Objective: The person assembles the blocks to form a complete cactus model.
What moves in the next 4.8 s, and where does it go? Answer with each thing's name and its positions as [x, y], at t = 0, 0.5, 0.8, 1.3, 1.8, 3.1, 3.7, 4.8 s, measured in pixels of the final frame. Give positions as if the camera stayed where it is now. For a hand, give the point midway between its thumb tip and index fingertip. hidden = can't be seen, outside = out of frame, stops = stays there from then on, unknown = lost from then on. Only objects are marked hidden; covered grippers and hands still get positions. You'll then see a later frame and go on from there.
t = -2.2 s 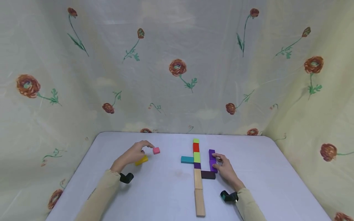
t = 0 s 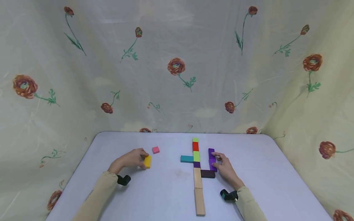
yellow rectangular block: [147, 161] [166, 159] [169, 157] [175, 152] [178, 150] stops
left hand: [154, 159] [170, 157] [174, 155] [179, 150] [182, 148] [184, 148] [165, 143] [161, 147]

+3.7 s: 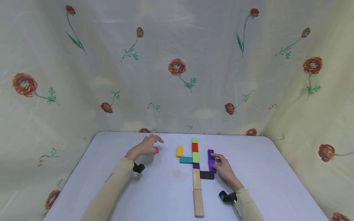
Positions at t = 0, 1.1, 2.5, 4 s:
small pink block: [155, 150] [156, 150] [166, 144] [180, 144]
left hand: [165, 144] [160, 148] [170, 142] [183, 140]

